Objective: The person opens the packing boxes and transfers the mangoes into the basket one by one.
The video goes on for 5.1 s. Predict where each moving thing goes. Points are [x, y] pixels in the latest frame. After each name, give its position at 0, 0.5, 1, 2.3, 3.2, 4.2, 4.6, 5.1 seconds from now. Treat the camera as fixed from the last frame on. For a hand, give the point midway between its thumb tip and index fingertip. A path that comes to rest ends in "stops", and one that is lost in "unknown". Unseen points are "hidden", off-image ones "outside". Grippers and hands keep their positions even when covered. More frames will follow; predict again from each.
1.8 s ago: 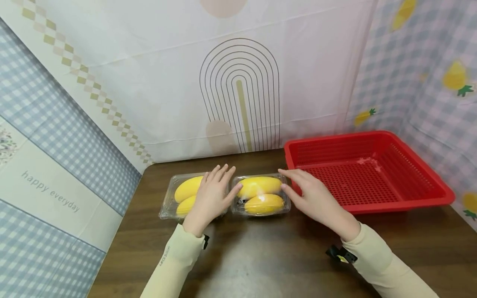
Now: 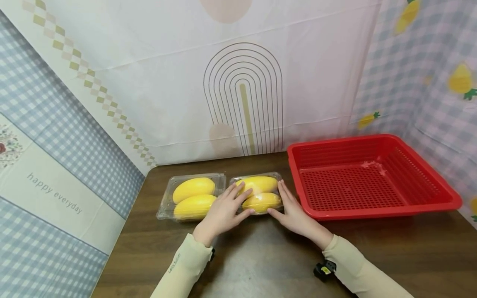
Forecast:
left hand: [255, 200] [254, 199] [254, 199] [253, 198] [267, 198] [274, 199] stops
right hand: [275, 194] [280, 195] [280, 200] [275, 208] stops

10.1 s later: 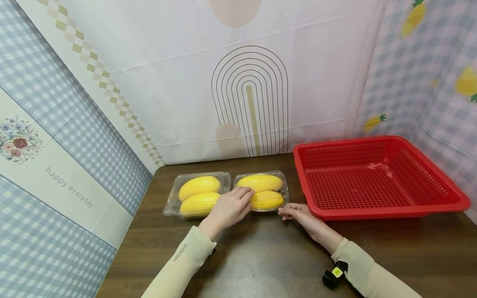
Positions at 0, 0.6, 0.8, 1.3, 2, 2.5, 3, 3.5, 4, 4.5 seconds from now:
left hand: [256, 197] [258, 196] [258, 196] [259, 196] [257, 195] [257, 196] [257, 196] [251, 193] [255, 177] [243, 165]
right hand: [280, 210] [269, 210] [263, 210] stops

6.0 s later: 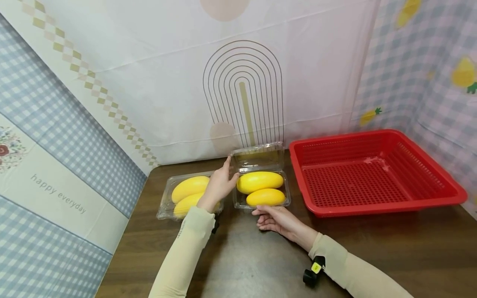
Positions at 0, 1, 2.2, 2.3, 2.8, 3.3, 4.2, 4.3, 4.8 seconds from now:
left hand: [236, 164] [235, 166] [237, 181] [237, 181] [238, 187] stops
right hand: [256, 210] [256, 210] [256, 211] [256, 211] [256, 211] [256, 212] [261, 205] [261, 202] [264, 198]

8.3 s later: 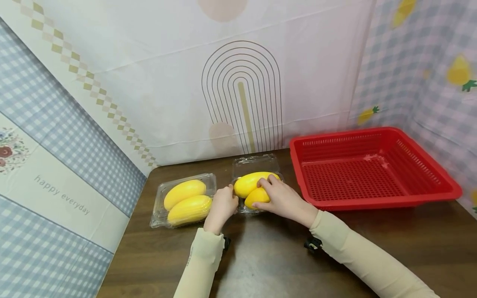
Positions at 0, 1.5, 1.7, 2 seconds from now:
yellow mango: [261, 197] [276, 170] [284, 163] [295, 155]
right hand: [257, 197] [277, 169] [285, 160] [296, 152]

